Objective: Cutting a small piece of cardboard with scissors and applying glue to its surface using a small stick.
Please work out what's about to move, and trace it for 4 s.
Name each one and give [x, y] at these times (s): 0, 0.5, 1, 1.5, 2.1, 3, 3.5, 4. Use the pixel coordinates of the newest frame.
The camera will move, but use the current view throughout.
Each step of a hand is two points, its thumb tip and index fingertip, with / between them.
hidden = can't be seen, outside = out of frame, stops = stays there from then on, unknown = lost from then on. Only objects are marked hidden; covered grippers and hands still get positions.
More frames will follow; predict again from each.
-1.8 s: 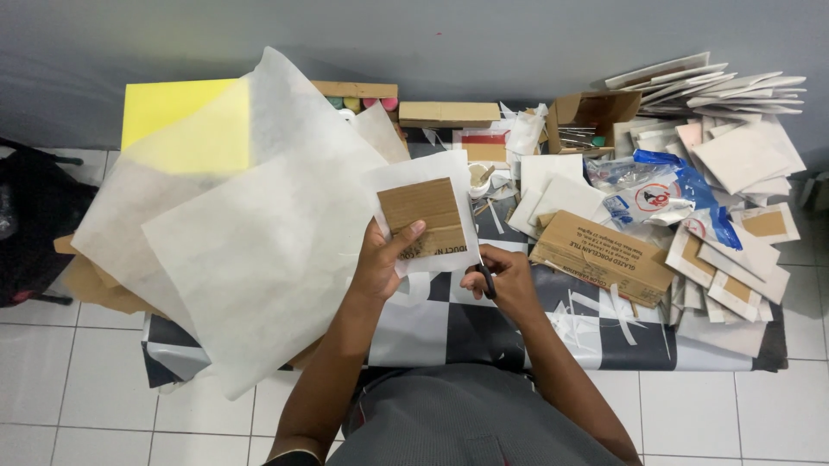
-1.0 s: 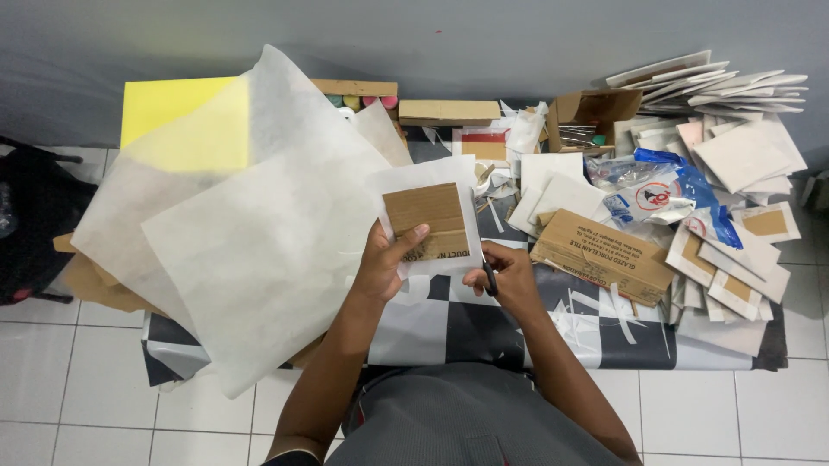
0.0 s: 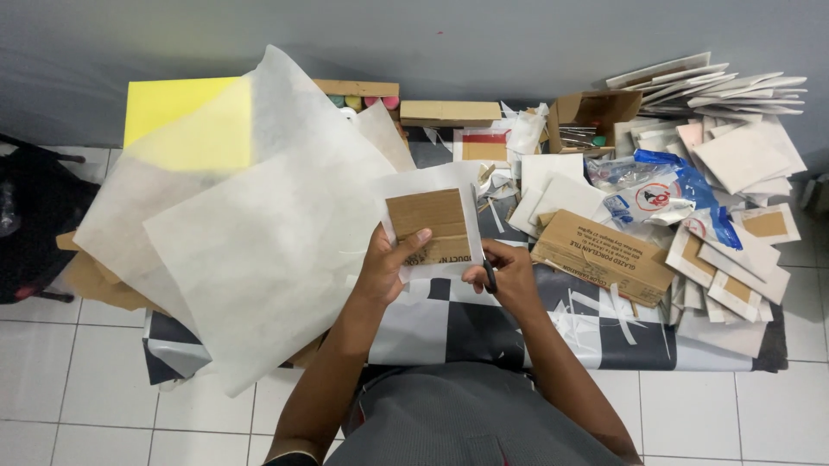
small cardboard square on white backing paper: [429, 228] [428, 231] [429, 234] [428, 232] [426, 236] [427, 238] [423, 240] [400, 219]
black-handled scissors: [487, 265] [487, 265] [486, 264] [487, 260] [485, 261] [484, 260] [481, 253] [490, 246]
left hand: [432, 232]/[424, 201] [430, 235]/[422, 206] [432, 239]/[425, 209] [430, 238]/[424, 209] [429, 241]/[423, 213] [429, 243]/[424, 215] [425, 245]/[420, 217] [401, 222]/[392, 198]

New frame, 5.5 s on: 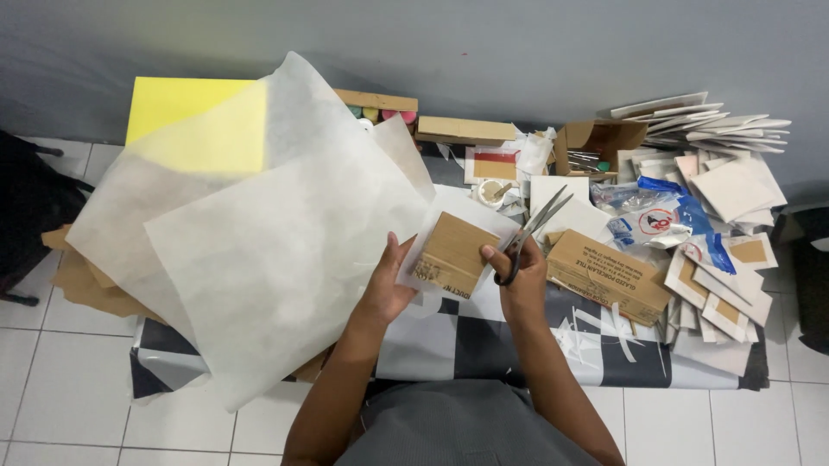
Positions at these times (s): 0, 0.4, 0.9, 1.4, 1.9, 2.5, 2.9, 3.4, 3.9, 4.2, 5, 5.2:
small cardboard square on white backing paper: [456, 254] [467, 239] [463, 242] [460, 264] [477, 233] [465, 233] stops
black-handled scissors: [525, 237] [535, 237] [534, 241] [532, 247] [544, 237] [533, 240] stops
left hand: [394, 227]/[441, 225] [461, 267]/[455, 220] [457, 251]/[451, 221] [456, 265]/[457, 243] [469, 269]/[466, 231] [460, 240]/[451, 216] [458, 242]/[447, 217] [456, 244]/[446, 218] [449, 242]/[445, 220] [445, 239]/[445, 218] [450, 242]/[447, 222] [452, 242]/[447, 221]
right hand: [476, 247]/[496, 232] [492, 235]/[516, 236] [487, 246]/[510, 234] [484, 264]/[501, 243] [501, 242]/[522, 229] [489, 245]/[510, 231] stops

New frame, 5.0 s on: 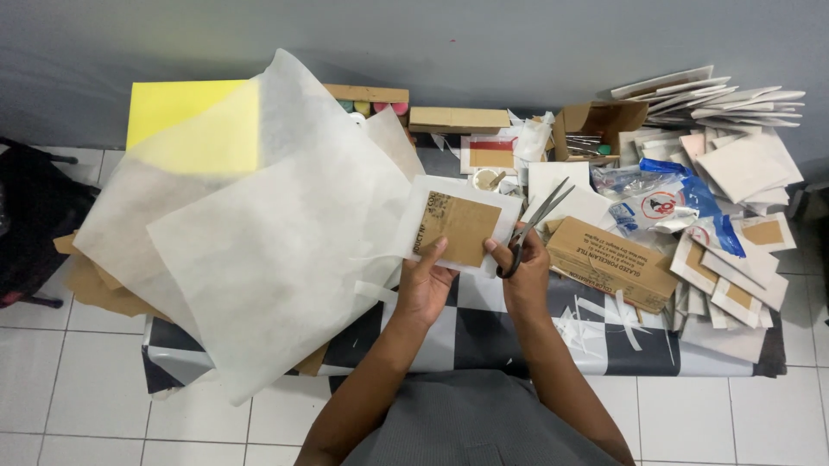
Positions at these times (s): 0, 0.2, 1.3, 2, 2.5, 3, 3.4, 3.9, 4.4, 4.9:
small cardboard square on white backing paper: [457, 229] [456, 228] [453, 225] [439, 217] [442, 221] [421, 262] [452, 288] [467, 292] [543, 290] [547, 297]
black-handled scissors: [528, 228] [529, 227] [528, 227] [529, 229] [528, 230] [518, 268] [534, 283] [534, 268] stops
wide white paper offcut: hidden hidden hidden hidden hidden hidden hidden hidden [447, 309] [474, 264]
left hand: [442, 235]/[439, 215] [444, 235]/[440, 214] [443, 231]/[439, 210] [428, 226]/[417, 202] [428, 231]/[418, 206] [416, 256]/[413, 245] [439, 288]/[451, 260] [457, 287]/[469, 266] [469, 287]/[471, 251] [527, 287]/[533, 242]
right hand: [483, 242]/[501, 224] [482, 239]/[500, 222] [482, 241]/[500, 225] [484, 246]/[498, 226] [484, 250]/[499, 224] [503, 293]/[526, 282] [514, 303]/[538, 289] [479, 305]/[480, 275] [555, 296]/[559, 272] [558, 304]/[562, 277]

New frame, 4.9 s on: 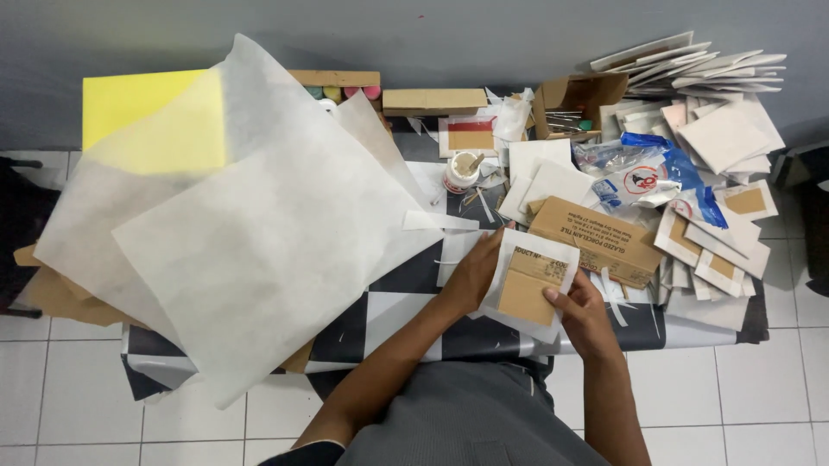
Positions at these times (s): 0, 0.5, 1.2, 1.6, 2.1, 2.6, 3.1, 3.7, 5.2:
small cardboard square on white backing paper: [531, 285] [535, 288] [502, 291] [453, 289] [431, 278] [432, 270] stops
large white translucent sheet: [254, 251] [254, 251] [255, 257] [252, 224] stops
white paper strip: [439, 221] [439, 221] [446, 208] [427, 171] stops
wide white paper offcut: [456, 256] [477, 245] [470, 223] [477, 206] [477, 206] [518, 209] [498, 224] stops
left hand: [512, 276]/[515, 230] [484, 282]/[488, 252] [453, 253]/[456, 230] [440, 211]/[441, 187] [410, 271]/[419, 252] [413, 285]/[417, 264] [414, 284]/[420, 261] [416, 303]/[419, 264] [418, 300]/[422, 260]
right hand: [542, 292]/[545, 264] [544, 291]/[544, 259] [512, 290]/[507, 263] [464, 286]/[458, 253] [445, 278]/[458, 259] [483, 236]/[483, 218] [447, 294]/[444, 254] stops

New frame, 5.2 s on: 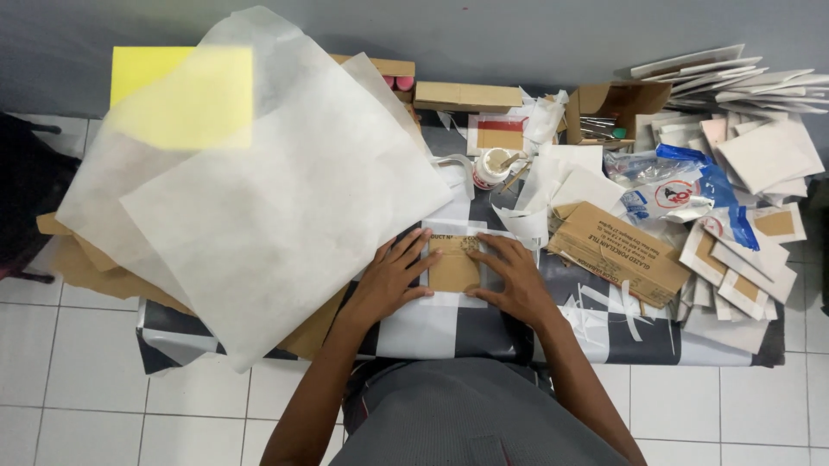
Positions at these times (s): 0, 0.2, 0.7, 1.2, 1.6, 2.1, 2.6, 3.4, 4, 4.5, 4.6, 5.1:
left hand: [435, 293]/[443, 253] [435, 292]/[443, 253] [437, 301]/[439, 250] [418, 266]/[414, 268] [414, 264]/[407, 271] [416, 265]/[406, 273] [426, 247]/[446, 260] [461, 239]/[475, 229] [468, 236]/[466, 235] [504, 191]/[486, 139] [506, 190]/[491, 146] [507, 197]/[497, 160]
right hand: [467, 293]/[469, 254] [467, 292]/[468, 254] [490, 275]/[488, 253] [520, 279]/[514, 295] [497, 286]/[491, 284] [498, 278]/[488, 285] [466, 289]/[467, 276] [478, 235]/[479, 235] [523, 199]/[537, 180] [503, 165]/[503, 161] [504, 172]/[504, 168] [511, 177]/[508, 178]

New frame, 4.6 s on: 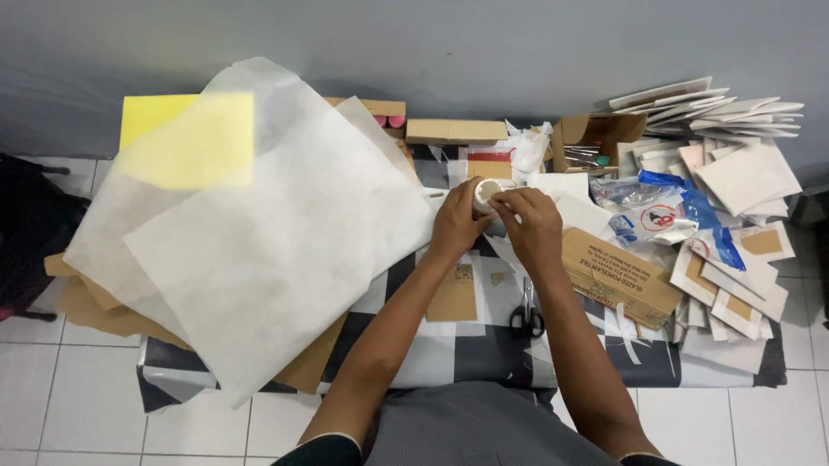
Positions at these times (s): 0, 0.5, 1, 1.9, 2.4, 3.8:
small glue stick: [495, 197] [498, 204] [491, 206] [515, 199] [530, 199] [470, 290]
left hand: [498, 218]/[482, 177] [500, 225]/[488, 191] [498, 223]/[487, 190] [499, 224]/[487, 186] [500, 224]/[484, 176] [441, 314]/[441, 294]
right hand: [495, 202]/[494, 198] [502, 207]/[498, 208] [490, 207]/[486, 210] [542, 198]/[544, 195] [565, 205]/[565, 202] [490, 308]/[496, 304]

